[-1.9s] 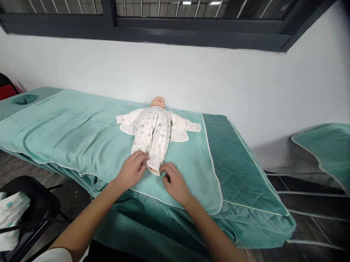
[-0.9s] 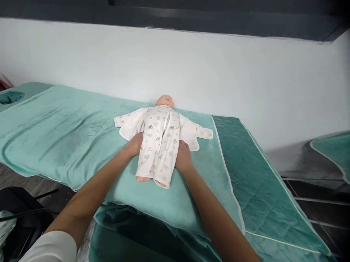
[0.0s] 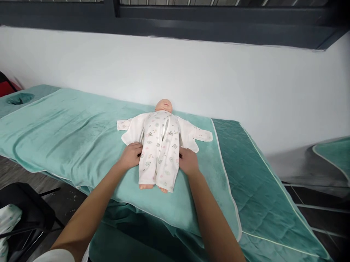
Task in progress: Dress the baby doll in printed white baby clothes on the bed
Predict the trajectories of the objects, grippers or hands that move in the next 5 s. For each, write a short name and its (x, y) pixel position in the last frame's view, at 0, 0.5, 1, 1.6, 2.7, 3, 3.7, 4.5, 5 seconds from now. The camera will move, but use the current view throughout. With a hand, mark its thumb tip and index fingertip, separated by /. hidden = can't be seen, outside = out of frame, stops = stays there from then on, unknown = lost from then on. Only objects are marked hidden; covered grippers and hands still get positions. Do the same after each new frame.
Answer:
white printed baby shirt: (162, 129) (162, 131) (161, 131) (160, 127) (165, 121) (164, 120) (164, 118) (164, 117) (164, 114)
left hand: (144, 153)/(143, 158) (131, 138)/(132, 138) (127, 137)/(125, 136) (146, 125)/(148, 133) (168, 107)/(168, 111) (167, 107)/(166, 111) (167, 109)/(166, 107) (164, 111)/(166, 113) (165, 115)/(163, 117)
right hand: (175, 153)/(178, 158) (194, 147)/(198, 145) (187, 134)/(189, 135) (173, 112)/(173, 117) (171, 108)/(168, 111) (168, 110)/(166, 110) (165, 114)/(166, 113) (166, 119)/(172, 120) (169, 116)/(174, 121)

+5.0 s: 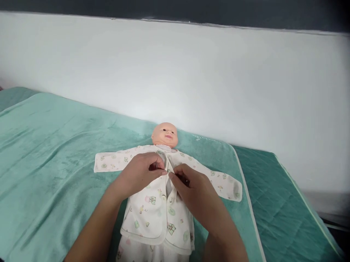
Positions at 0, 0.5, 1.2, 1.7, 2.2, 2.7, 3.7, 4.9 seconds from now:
left hand: (164, 170)/(160, 174) (168, 170)/(164, 174) (170, 169)/(165, 173) (168, 171)/(165, 173) (165, 176)/(166, 173) (163, 155)/(165, 157) (162, 158)/(166, 160) (164, 154)/(164, 156)
right hand: (171, 173)/(179, 184) (171, 168)/(173, 176) (170, 169)/(169, 171) (166, 177)/(167, 175) (165, 180)/(168, 179) (172, 158)/(172, 153) (169, 159)/(167, 153) (170, 157)/(167, 157)

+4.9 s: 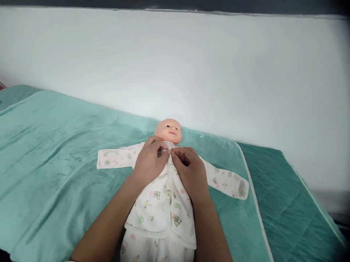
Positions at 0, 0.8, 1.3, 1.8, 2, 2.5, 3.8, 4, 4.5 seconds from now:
right hand: (174, 154)/(171, 153) (172, 156)/(171, 157) (173, 156)/(171, 159) (176, 154)/(174, 160) (175, 155)/(173, 164) (176, 153)/(172, 161) (179, 152)/(175, 160) (183, 151)/(177, 160) (192, 153)/(186, 164)

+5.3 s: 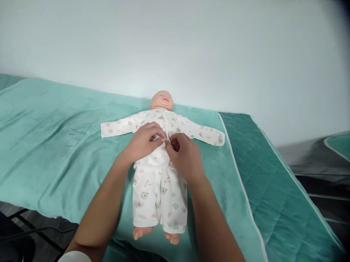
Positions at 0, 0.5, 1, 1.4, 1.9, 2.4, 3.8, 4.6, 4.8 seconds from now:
left hand: (164, 139)/(165, 142) (166, 138)/(164, 141) (167, 138)/(165, 142) (167, 139)/(165, 141) (167, 139)/(165, 142) (166, 140)/(163, 142) (159, 134)/(159, 135) (114, 141)/(111, 129) (111, 136)/(107, 124)
right hand: (169, 143)/(171, 146) (176, 138)/(176, 139) (170, 142)/(171, 140) (169, 143)/(170, 140) (167, 144)/(169, 140) (162, 147)/(168, 140) (171, 140)/(171, 141) (194, 150)/(198, 136) (201, 147)/(205, 135)

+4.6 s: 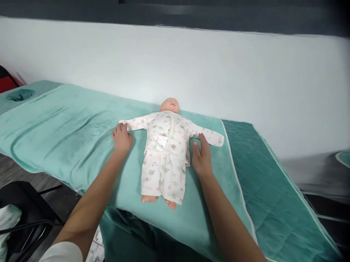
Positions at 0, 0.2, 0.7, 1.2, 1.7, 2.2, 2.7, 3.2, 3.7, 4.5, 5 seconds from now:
left hand: (129, 134)/(128, 124) (127, 130)/(125, 121) (118, 125)/(119, 116) (147, 151)/(150, 143) (150, 154)/(149, 158) (147, 152)/(147, 160) (145, 151)/(147, 155) (141, 148)/(141, 156) (141, 148)/(140, 156) (151, 202)/(147, 190) (149, 203)/(149, 193)
right hand: (195, 143)/(199, 134) (202, 144)/(207, 135) (202, 146)/(210, 139) (198, 152)/(202, 143) (198, 152)/(201, 143) (186, 158)/(184, 160) (187, 157)/(188, 164) (158, 199)/(154, 195) (152, 199)/(152, 202) (161, 200)/(154, 201) (162, 204)/(157, 205)

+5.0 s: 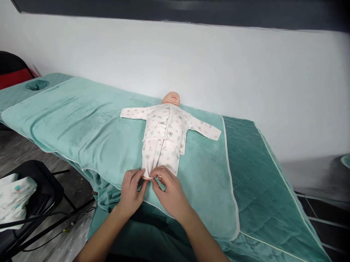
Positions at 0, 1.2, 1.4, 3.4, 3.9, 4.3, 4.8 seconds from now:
white diaper with teal print: (15, 199) (15, 199) (15, 199) (1, 202) (35, 159) hidden hidden
left hand: (145, 180)/(145, 170) (150, 181)/(149, 170) (157, 178)/(162, 174) (16, 197)/outside (49, 176)/(24, 172) (156, 168)/(154, 150) (156, 162)/(158, 147)
right hand: (155, 178)/(150, 178) (164, 182)/(168, 181) (166, 181)/(169, 185) unknown

